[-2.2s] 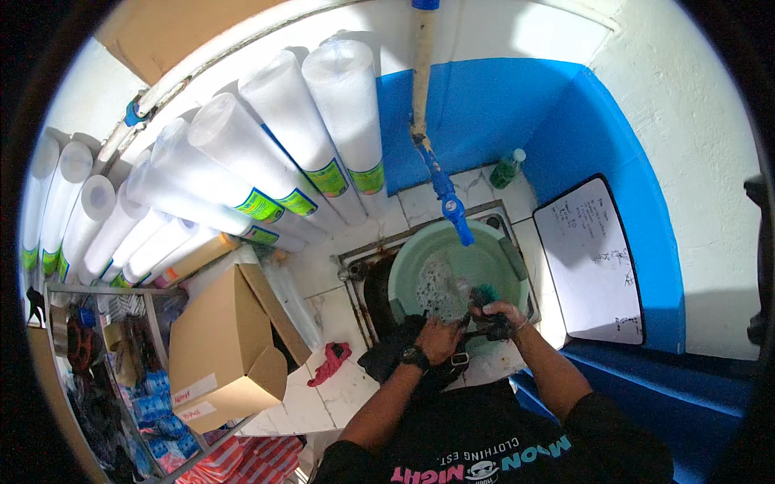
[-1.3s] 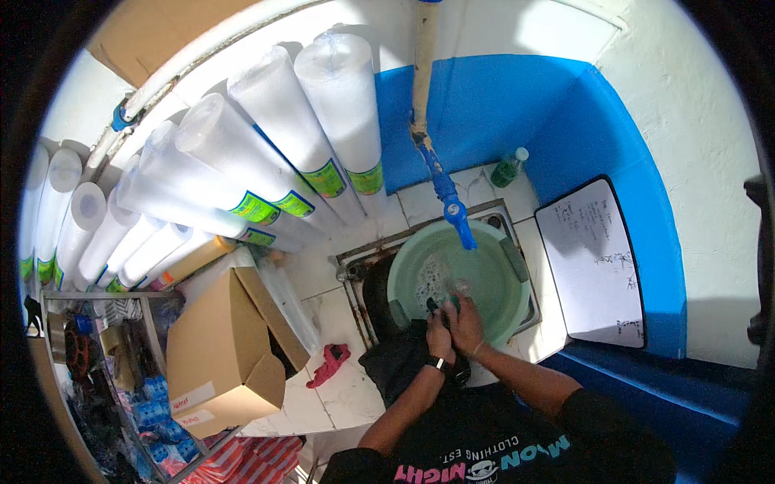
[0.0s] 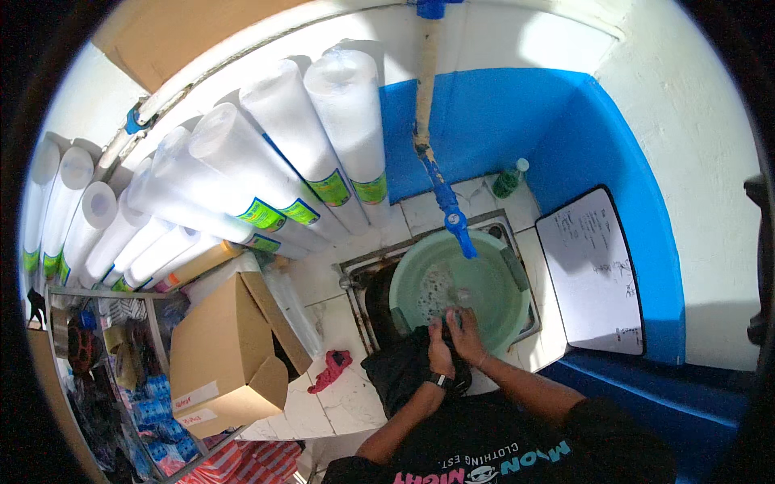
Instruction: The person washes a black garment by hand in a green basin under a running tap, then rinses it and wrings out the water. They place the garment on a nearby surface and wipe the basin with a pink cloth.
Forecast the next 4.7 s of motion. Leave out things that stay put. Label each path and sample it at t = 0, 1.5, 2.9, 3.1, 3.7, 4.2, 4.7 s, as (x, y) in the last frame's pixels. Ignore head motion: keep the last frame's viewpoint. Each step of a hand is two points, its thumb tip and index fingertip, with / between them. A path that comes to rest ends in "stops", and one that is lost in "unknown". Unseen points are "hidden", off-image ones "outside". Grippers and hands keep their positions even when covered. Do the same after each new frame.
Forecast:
green scrub brush: (458, 318) (388, 257) (366, 257) stops
left hand: (434, 320)/(437, 317) (452, 322)/(446, 325) (446, 299)/(452, 302) (435, 295)/(445, 303) (451, 285)/(453, 285) (460, 331)/(454, 325) (424, 337)/(414, 309)
right hand: (442, 326)/(449, 315) (379, 271)/(392, 240) (454, 312)/(449, 313) (462, 333)/(462, 309) (450, 340)/(454, 320) (477, 304)/(477, 295) (460, 293)/(466, 278)

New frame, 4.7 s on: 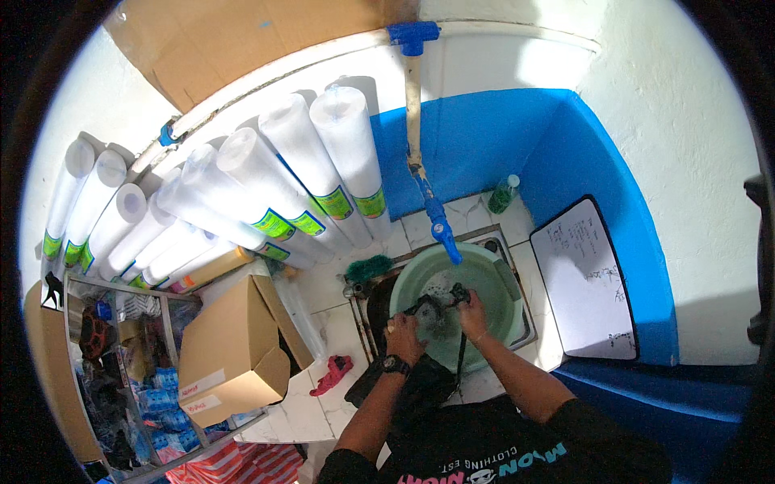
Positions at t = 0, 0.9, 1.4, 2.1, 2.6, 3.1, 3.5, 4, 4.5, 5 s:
left hand: (423, 346)/(414, 320) (448, 341)/(443, 327) (458, 347)/(453, 338) (453, 346)/(450, 342) (447, 334)/(443, 331) (445, 316)/(442, 316) (454, 322)/(450, 309) (460, 342)/(454, 327) (431, 316)/(453, 334) (433, 316)/(453, 322)
right hand: (458, 305)/(464, 291) (444, 318)/(437, 310) (444, 316)/(436, 304) (437, 319)/(428, 311) (441, 325)/(437, 335) (447, 313)/(442, 312) (461, 309)/(446, 310) (469, 292)/(462, 305) (435, 316)/(442, 318) (437, 328)/(437, 313)

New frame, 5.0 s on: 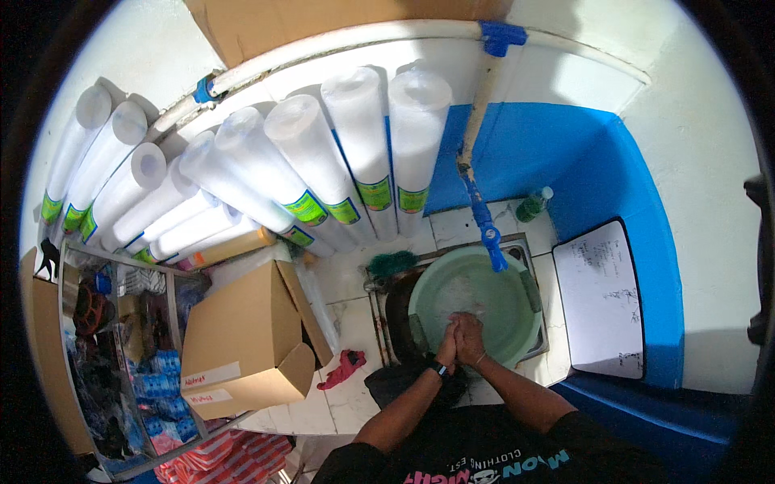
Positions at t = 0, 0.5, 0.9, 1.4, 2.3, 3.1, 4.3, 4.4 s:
black fabric garment with straps: (412, 384) (412, 381) (410, 385) (409, 383) (405, 388) (410, 391) (429, 378) (431, 377)
green plastic basin: (475, 310) (474, 311) (485, 311) (520, 305) (476, 312) stops
left hand: (450, 317)/(467, 325) (468, 331)/(460, 332) (465, 350)/(460, 333) (454, 343)/(456, 335) (455, 339)/(457, 338) (452, 323)/(453, 335) (466, 295)/(466, 307) (468, 290)/(468, 303)
right hand: (453, 330)/(454, 315) (530, 295)/(543, 281) (517, 314)/(530, 306) (517, 349)/(530, 352) (525, 324)/(529, 317) (493, 237)/(486, 220) (456, 332)/(449, 336) (460, 331)/(450, 336)

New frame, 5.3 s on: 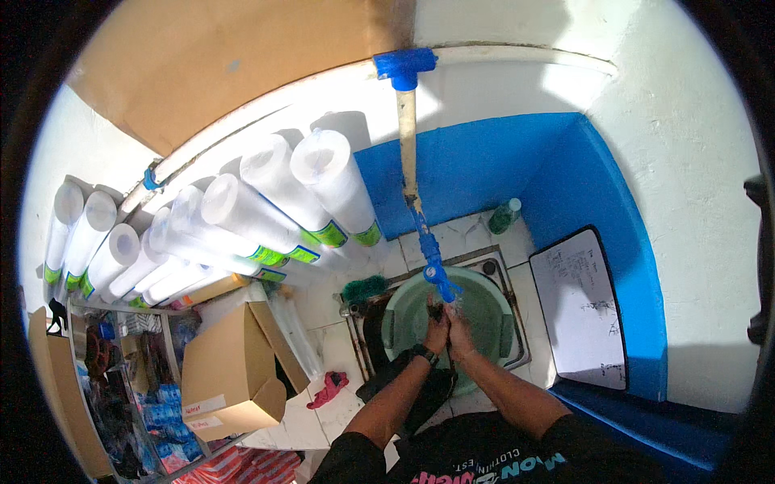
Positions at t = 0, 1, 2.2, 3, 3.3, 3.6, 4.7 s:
black fabric garment with straps: (418, 387) (420, 390) (429, 388) (428, 391) (433, 388) stops
left hand: (444, 306)/(446, 301) (447, 325)/(454, 339) (467, 360)/(466, 353) (428, 311)/(454, 327) (433, 307)/(454, 314) (442, 316)/(456, 314) (445, 312)/(455, 311)
right hand: (451, 305)/(440, 304) (453, 302)/(452, 299) (445, 299)/(451, 300) (442, 329)/(446, 327) (441, 315)/(441, 309) (439, 325)/(434, 316) (442, 323)/(442, 312)

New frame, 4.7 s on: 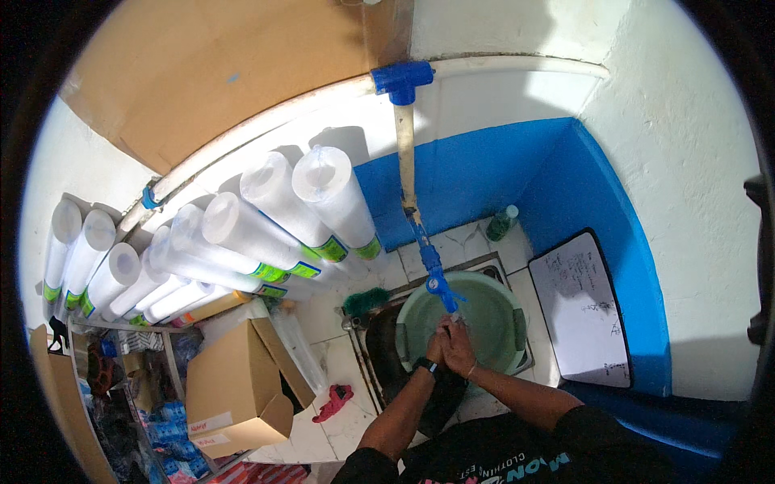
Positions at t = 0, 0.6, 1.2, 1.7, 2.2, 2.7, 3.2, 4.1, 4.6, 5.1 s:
left hand: (447, 321)/(457, 319) (438, 317)/(458, 319) (454, 315)/(465, 318) (459, 327)/(457, 322) (462, 330)/(462, 327) (458, 330)/(459, 330) (447, 318)/(459, 324) (457, 328)/(456, 329) (464, 330)/(463, 328) (442, 315)/(460, 314)
right hand: (445, 332)/(444, 321) (445, 327)/(446, 319) (462, 314)/(463, 308) (450, 323)/(455, 319) (451, 324)/(454, 319) (452, 316)/(455, 304) (461, 315)/(467, 301) (449, 325)/(458, 322) (449, 331)/(451, 323) (462, 316)/(462, 310)

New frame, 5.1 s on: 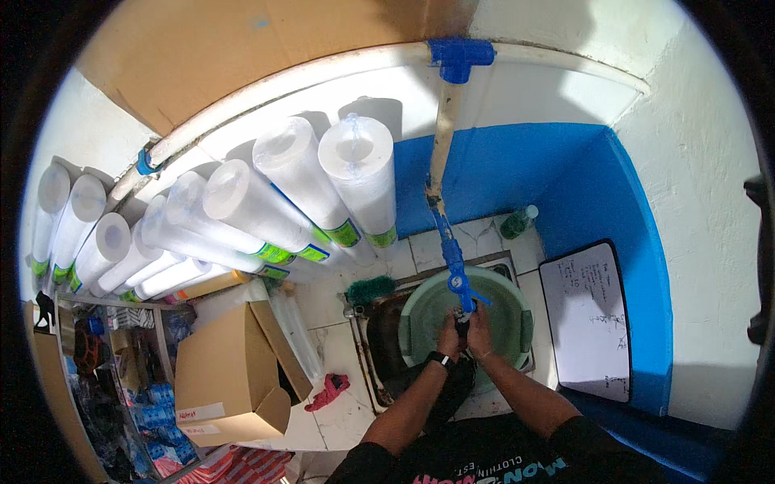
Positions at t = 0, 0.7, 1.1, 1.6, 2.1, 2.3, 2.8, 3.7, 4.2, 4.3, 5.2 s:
left hand: (446, 310)/(464, 310) (458, 313)/(464, 320) (469, 346)/(465, 342) (472, 349)/(474, 352) (457, 341)/(458, 335) (460, 346)/(459, 329) (464, 337)/(462, 342) (449, 309)/(464, 309) (460, 306)/(474, 314) (457, 305)/(475, 313) (477, 326)/(485, 343)
right hand: (467, 312)/(468, 307) (452, 317)/(458, 313) (469, 300)/(464, 303) (447, 305)/(449, 290) (451, 321)/(454, 316) (461, 316)/(466, 320) (463, 307)/(466, 304) (456, 316)/(453, 313) (465, 312)/(469, 309) (464, 310)/(469, 308) (481, 293)/(477, 295)

